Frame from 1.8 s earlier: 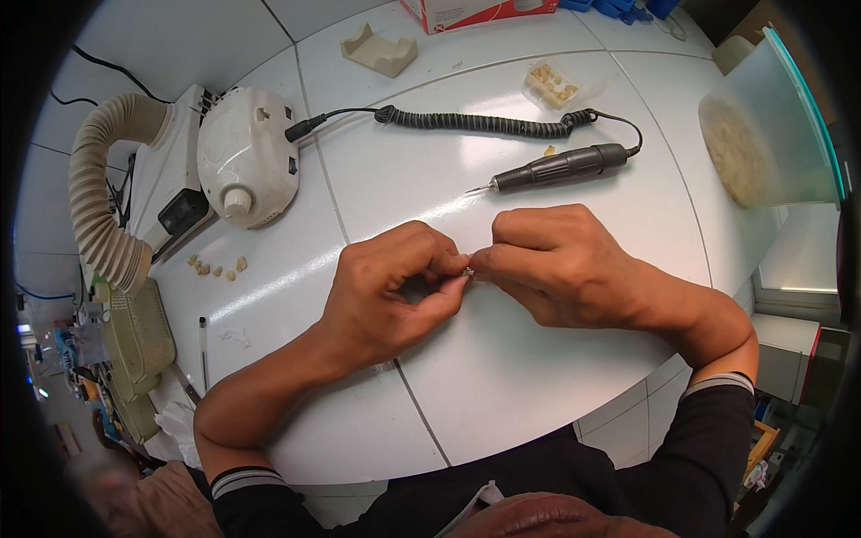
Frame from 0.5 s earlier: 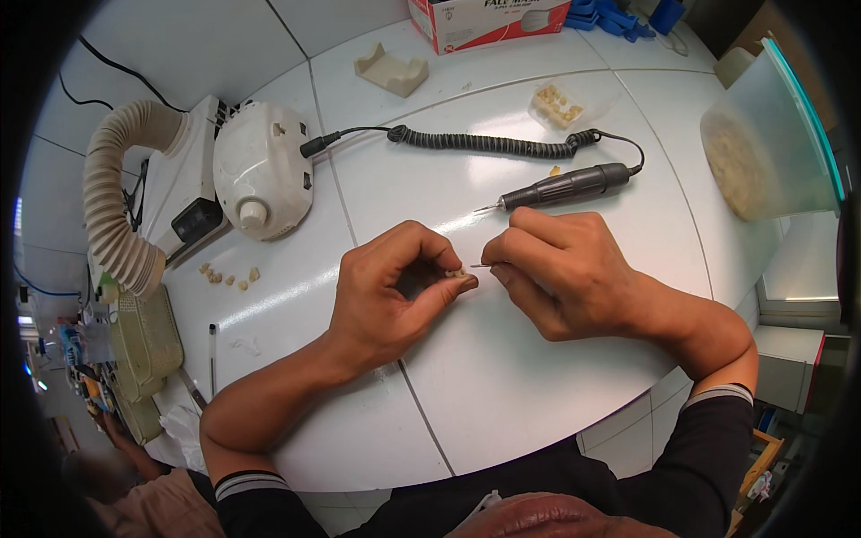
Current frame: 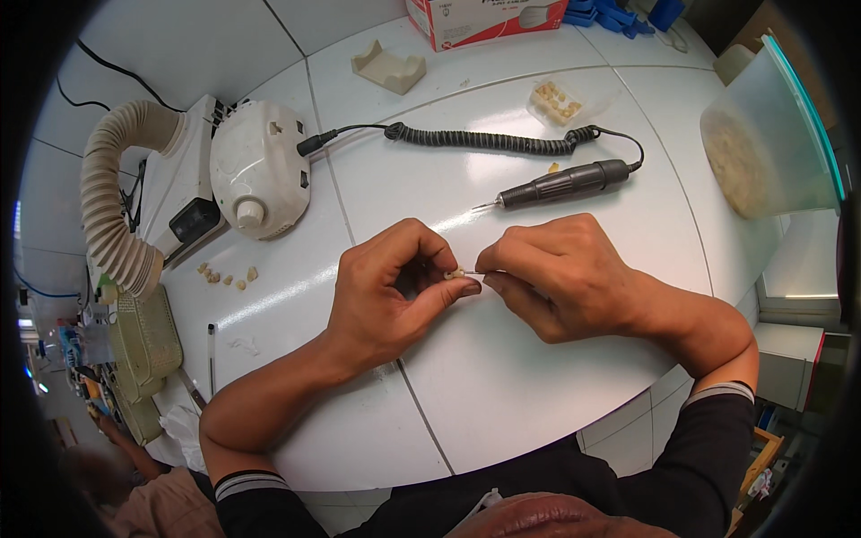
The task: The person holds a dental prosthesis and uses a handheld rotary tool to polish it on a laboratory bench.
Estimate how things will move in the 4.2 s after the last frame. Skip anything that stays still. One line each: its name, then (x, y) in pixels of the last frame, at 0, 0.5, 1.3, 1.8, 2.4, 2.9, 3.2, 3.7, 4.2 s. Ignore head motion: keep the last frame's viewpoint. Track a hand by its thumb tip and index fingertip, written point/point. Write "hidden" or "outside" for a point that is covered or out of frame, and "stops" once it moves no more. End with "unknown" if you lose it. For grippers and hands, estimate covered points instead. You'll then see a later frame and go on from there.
small ivory dental crown: (457, 273) (466, 265) (471, 276) (472, 278) (471, 281) stops
left hand: (459, 285)/(439, 271) (456, 282)/(449, 267) (465, 295)/(467, 261) (463, 291)/(462, 273) stops

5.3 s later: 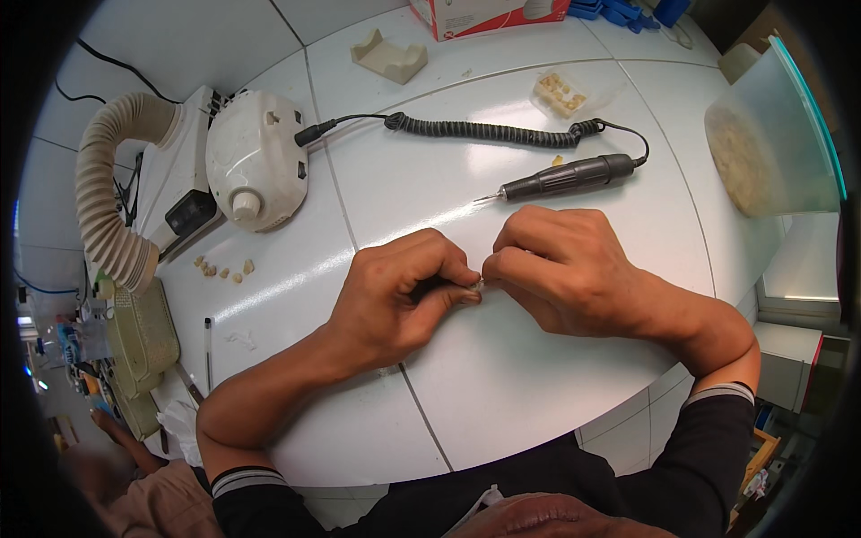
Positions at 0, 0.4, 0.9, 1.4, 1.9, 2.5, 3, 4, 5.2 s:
small ivory dental crown: (478, 285) (480, 277) (452, 229) (444, 208) (445, 222) (450, 240) stops
thin metal pin: (483, 272) (485, 271) (641, 97) (636, 120) stops
black rotary handpiece with coiled cord: (564, 178) (564, 178) (564, 178) (564, 178) (554, 187) (528, 242) (520, 243) stops
left hand: (466, 292)/(461, 282) (466, 283)/(463, 273) (457, 241)/(452, 227) (434, 212)/(443, 198) (444, 235)/(445, 212) (444, 253)/(449, 225) (436, 252)/(445, 230) stops
right hand: (517, 273)/(509, 270) (524, 263)/(516, 261) (643, 104)/(644, 102) (640, 109)/(639, 96) (546, 204)/(546, 167) (519, 261)/(546, 237) stops

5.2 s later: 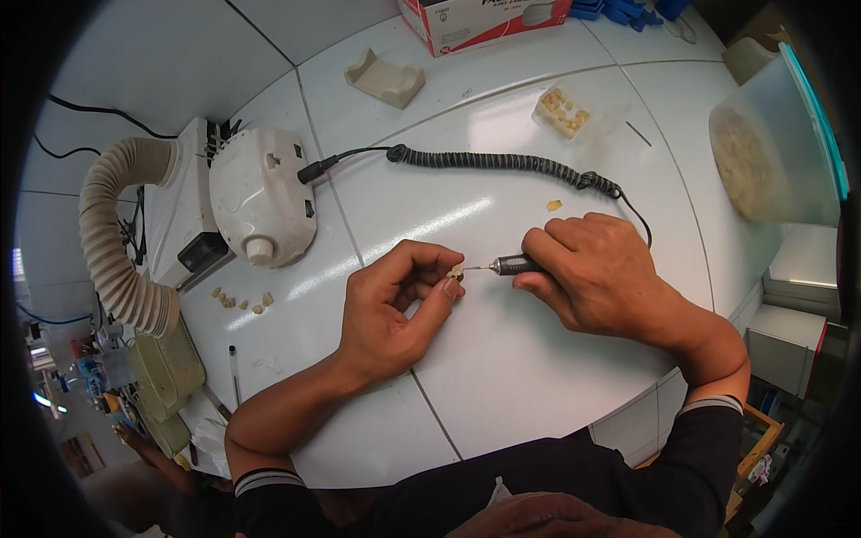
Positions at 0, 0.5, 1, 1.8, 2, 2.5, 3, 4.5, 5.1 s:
small ivory dental crown: (456, 272) (456, 270) (455, 270) (454, 272) (454, 271) (451, 255) (440, 219) (454, 252) (462, 264)
black rotary handpiece with coiled cord: (525, 264) (524, 263) (524, 263) (524, 266) (523, 265) (524, 261) (511, 230) (530, 252) (530, 263)
left hand: (448, 283)/(453, 260) (448, 284)/(452, 261) (449, 282)/(451, 259) (448, 282)/(451, 260) (449, 282)/(451, 259) (449, 266)/(451, 245) (437, 228)/(442, 212) (451, 263)/(457, 242) (453, 275)/(456, 256)
right hand: (518, 283)/(551, 263) (517, 284)/(550, 261) (518, 282)/(551, 261) (520, 285)/(550, 261) (519, 285)/(550, 260) (517, 280)/(548, 255) (501, 234)/(531, 222) (519, 263)/(551, 246) (519, 278)/(552, 259)

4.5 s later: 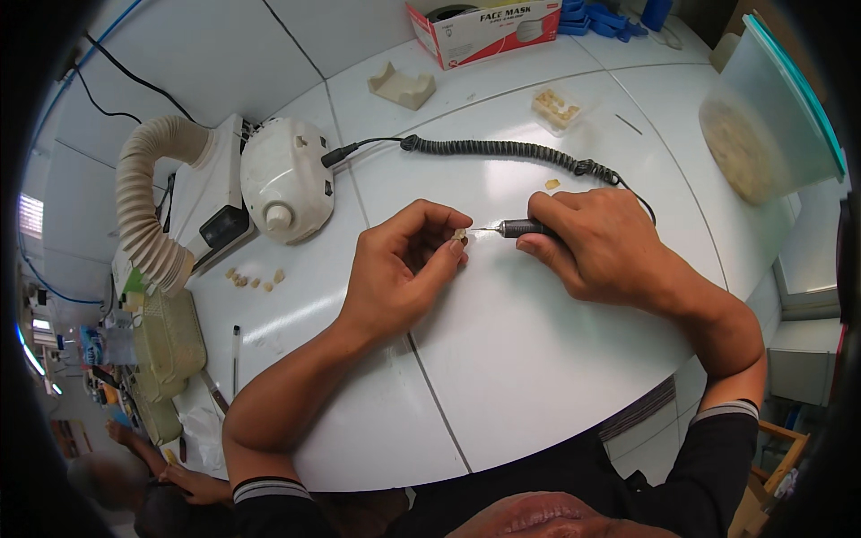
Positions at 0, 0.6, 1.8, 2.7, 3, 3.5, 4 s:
black rotary handpiece with coiled cord: (531, 229) (534, 243) (526, 244) stops
left hand: (457, 245)/(464, 226) (459, 255)/(462, 239) stops

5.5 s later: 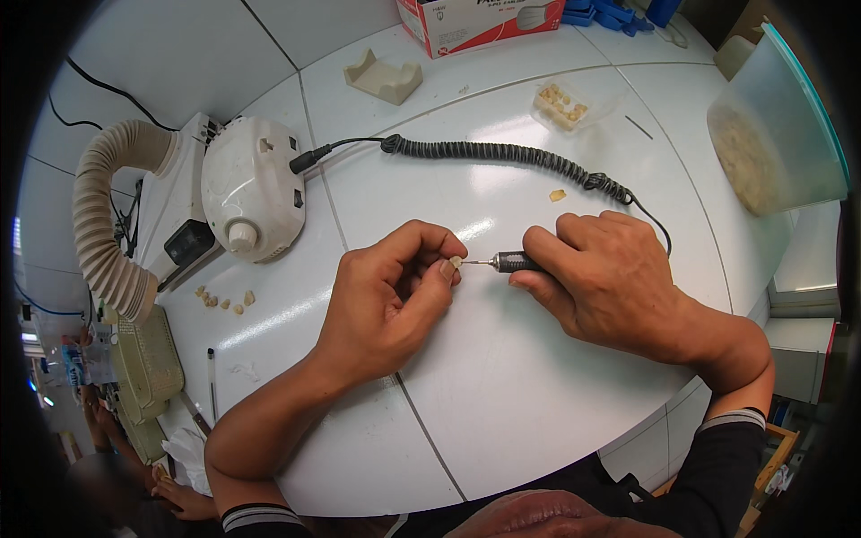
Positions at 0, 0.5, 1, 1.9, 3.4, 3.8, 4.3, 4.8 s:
left hand: (444, 266)/(455, 261) (443, 267)/(454, 261) (443, 267)/(453, 260) (455, 270)/(453, 248) (466, 281)/(463, 266) stops

